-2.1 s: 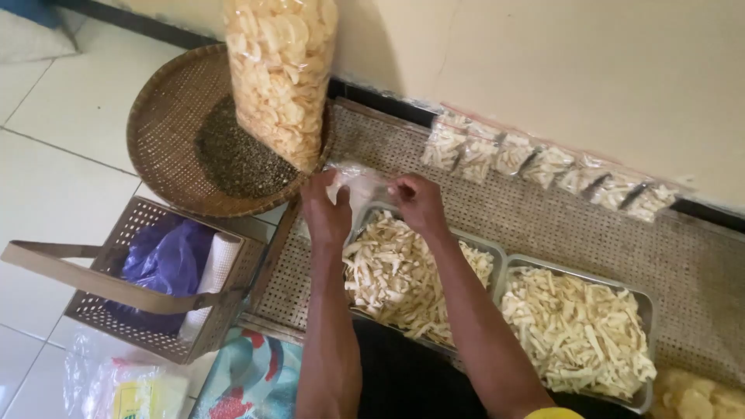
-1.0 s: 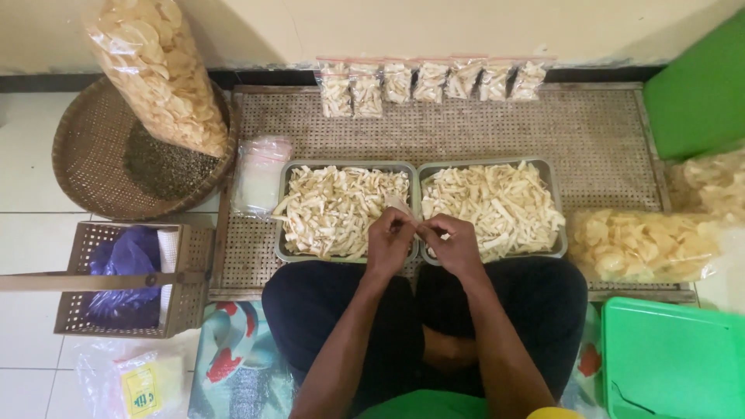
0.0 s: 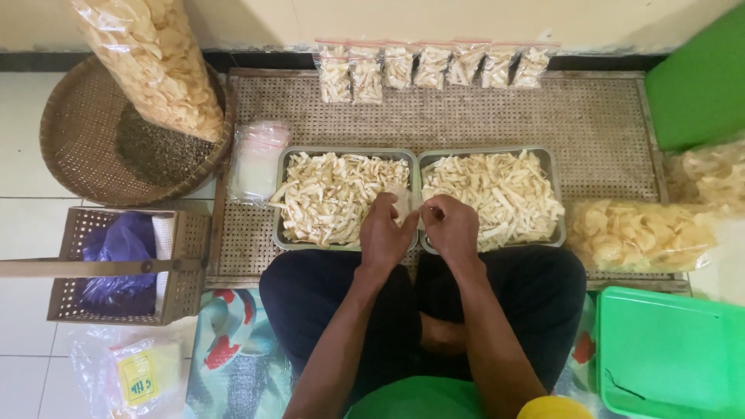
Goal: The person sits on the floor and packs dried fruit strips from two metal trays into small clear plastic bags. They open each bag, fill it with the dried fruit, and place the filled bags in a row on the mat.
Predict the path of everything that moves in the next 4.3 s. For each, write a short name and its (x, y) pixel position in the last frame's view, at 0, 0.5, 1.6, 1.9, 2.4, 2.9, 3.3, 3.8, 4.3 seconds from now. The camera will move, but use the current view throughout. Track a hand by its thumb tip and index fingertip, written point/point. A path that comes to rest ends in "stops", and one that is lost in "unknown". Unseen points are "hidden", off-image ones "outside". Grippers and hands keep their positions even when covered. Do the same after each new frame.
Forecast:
small clear zip bag: (403, 203) (413, 187) (423, 159) (432, 158) (435, 160) (433, 181) (420, 194) (419, 203) (421, 201)
left hand: (411, 212)/(394, 200) (417, 197)/(407, 183) (407, 171)/(415, 156) (385, 214)/(389, 189) (378, 215)/(381, 206) (369, 171)/(370, 168) (415, 169)/(416, 166) (417, 173)/(410, 175) (422, 165)/(414, 159)
right hand: (427, 206)/(427, 206) (435, 191)/(435, 190) (451, 167)/(450, 163) (454, 166)/(455, 164) (459, 167)/(460, 163) (447, 180)/(448, 179) (428, 185)/(432, 185) stops

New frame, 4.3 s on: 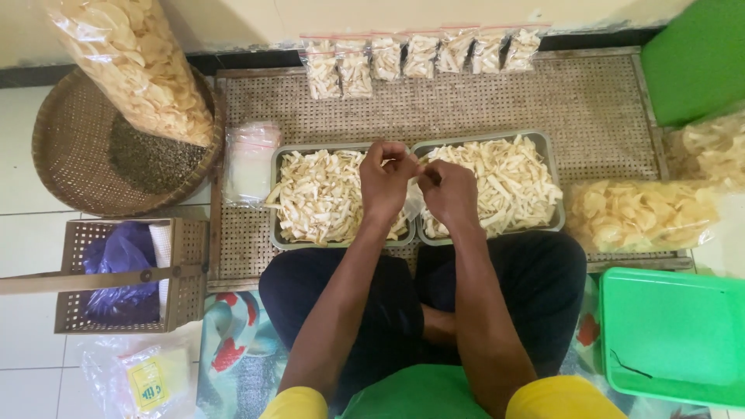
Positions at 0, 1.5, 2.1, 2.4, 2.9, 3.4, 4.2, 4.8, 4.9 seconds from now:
small clear zip bag: (414, 193) (415, 175) (417, 173) (421, 174) (418, 180) (412, 176) stops
left hand: (411, 156)/(403, 151) (398, 163)/(405, 153) (416, 190)/(416, 160) (407, 186)/(412, 175) (393, 174)/(391, 162) (397, 178)/(386, 188) (413, 169)/(400, 146) (429, 201)/(411, 146) (426, 202)/(415, 160)
right hand: (417, 176)/(420, 177) (428, 166)/(429, 164) (432, 164)/(433, 163) (434, 166)/(436, 167) (433, 169)/(434, 167) (425, 170)/(426, 168) (414, 174)/(420, 175) (421, 178)/(421, 173) (421, 176)/(420, 171)

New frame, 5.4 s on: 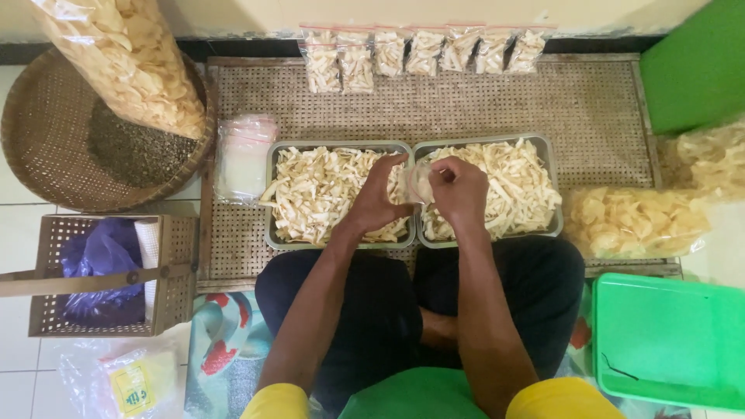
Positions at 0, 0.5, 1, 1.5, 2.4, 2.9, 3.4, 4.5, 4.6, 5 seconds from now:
small clear zip bag: (418, 182) (418, 186) (414, 176) (410, 147) (417, 173) (427, 168) (435, 171) (422, 177) (421, 177) (417, 184)
left hand: (420, 210)/(407, 156) (376, 170)/(368, 165) (402, 170)/(398, 175) (405, 171)/(390, 156) (362, 156)/(361, 150) (344, 196)/(348, 188) (341, 187)/(344, 185) (416, 181)/(417, 176) (411, 183)/(415, 178) (403, 193)/(407, 188)
right hand: (433, 174)/(430, 169) (430, 176)/(423, 171) (421, 165)/(432, 157) (417, 168)/(424, 180) (441, 161)/(437, 156) (450, 160)/(448, 155) (458, 163)/(457, 157) (433, 172)/(431, 167) (432, 174)/(430, 169) (427, 177)/(422, 171)

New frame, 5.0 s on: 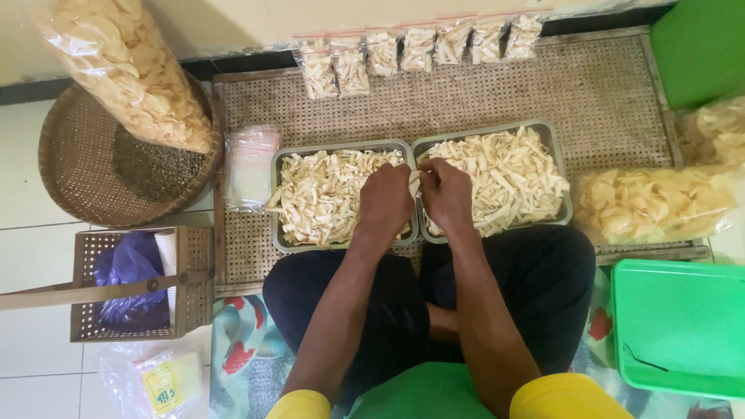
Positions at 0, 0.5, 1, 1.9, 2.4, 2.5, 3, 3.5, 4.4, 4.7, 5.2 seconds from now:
bunch of pale dried fruit strips: hidden hidden hidden hidden hidden hidden hidden (388, 165) (412, 185) hidden hidden
left hand: (401, 191)/(405, 186) (397, 194)/(400, 189) (409, 186)/(391, 171) (396, 173)/(395, 167) (337, 209)/(339, 192) (338, 206)/(341, 192) (319, 183)/(326, 175) (375, 169)/(369, 149) (401, 180)/(408, 169) (405, 185)/(418, 178) (402, 185)/(408, 185)
right hand: (424, 174)/(419, 168) (419, 177)/(414, 172) (427, 171)/(419, 167) (438, 169)/(435, 165) (444, 176)/(441, 170) (445, 176)/(441, 170) (446, 178)/(442, 172) (429, 182)/(426, 177) (422, 177)/(421, 174) stops

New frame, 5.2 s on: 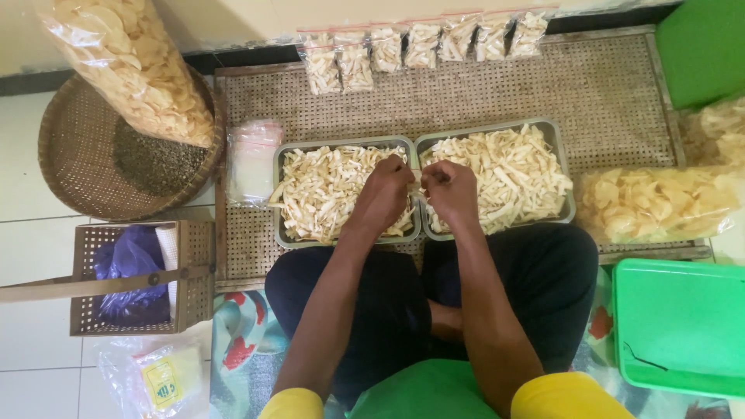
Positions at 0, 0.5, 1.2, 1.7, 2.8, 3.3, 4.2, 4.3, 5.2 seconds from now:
small clear zip bag: (417, 189) (410, 185) (408, 183) (403, 177) (421, 179) (414, 185) stops
left hand: (406, 181)/(412, 181) (388, 170)/(387, 158) (390, 174)/(402, 165) (383, 166)/(393, 157) (342, 191)/(346, 188) (352, 167)/(344, 158) (394, 163)/(387, 155) (394, 163)/(388, 156) (397, 173)/(395, 162)
right hand: (426, 176)/(422, 175) (426, 177)/(423, 174) (426, 175)/(423, 170) (420, 165)/(418, 161) (432, 169)/(431, 163) (426, 173)/(424, 168) stops

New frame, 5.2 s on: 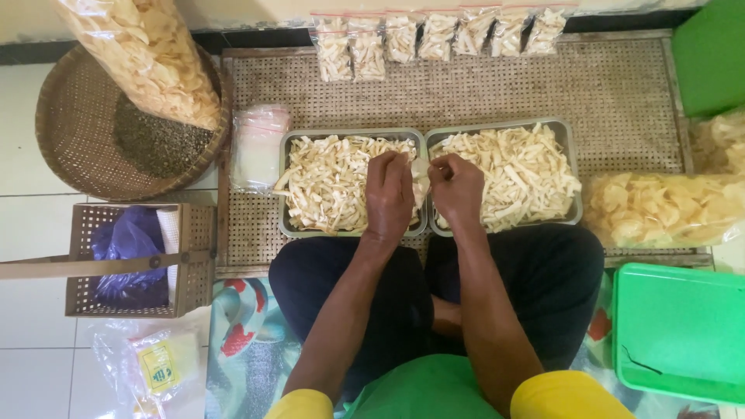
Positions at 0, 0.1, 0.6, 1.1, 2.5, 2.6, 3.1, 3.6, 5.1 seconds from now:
small clear zip bag: (419, 178) (420, 178) (418, 180) (420, 182) (413, 186) (415, 181) (403, 178) (420, 174) (424, 179)
left hand: (408, 164)/(407, 153) (406, 162)/(406, 151) (411, 165)/(409, 155) (408, 180)/(417, 164) (397, 186)/(398, 178) (395, 182)/(400, 174) (387, 172)/(390, 156) (353, 197)/(358, 173) (341, 167)/(343, 159)
right hand: (432, 170)/(431, 165) (433, 169)/(432, 165) (427, 169)/(425, 164) (429, 169)/(426, 164) (425, 173)/(421, 171) (427, 173)/(424, 167) (417, 166)/(416, 164) (429, 162)/(427, 158) (439, 165)/(436, 164)

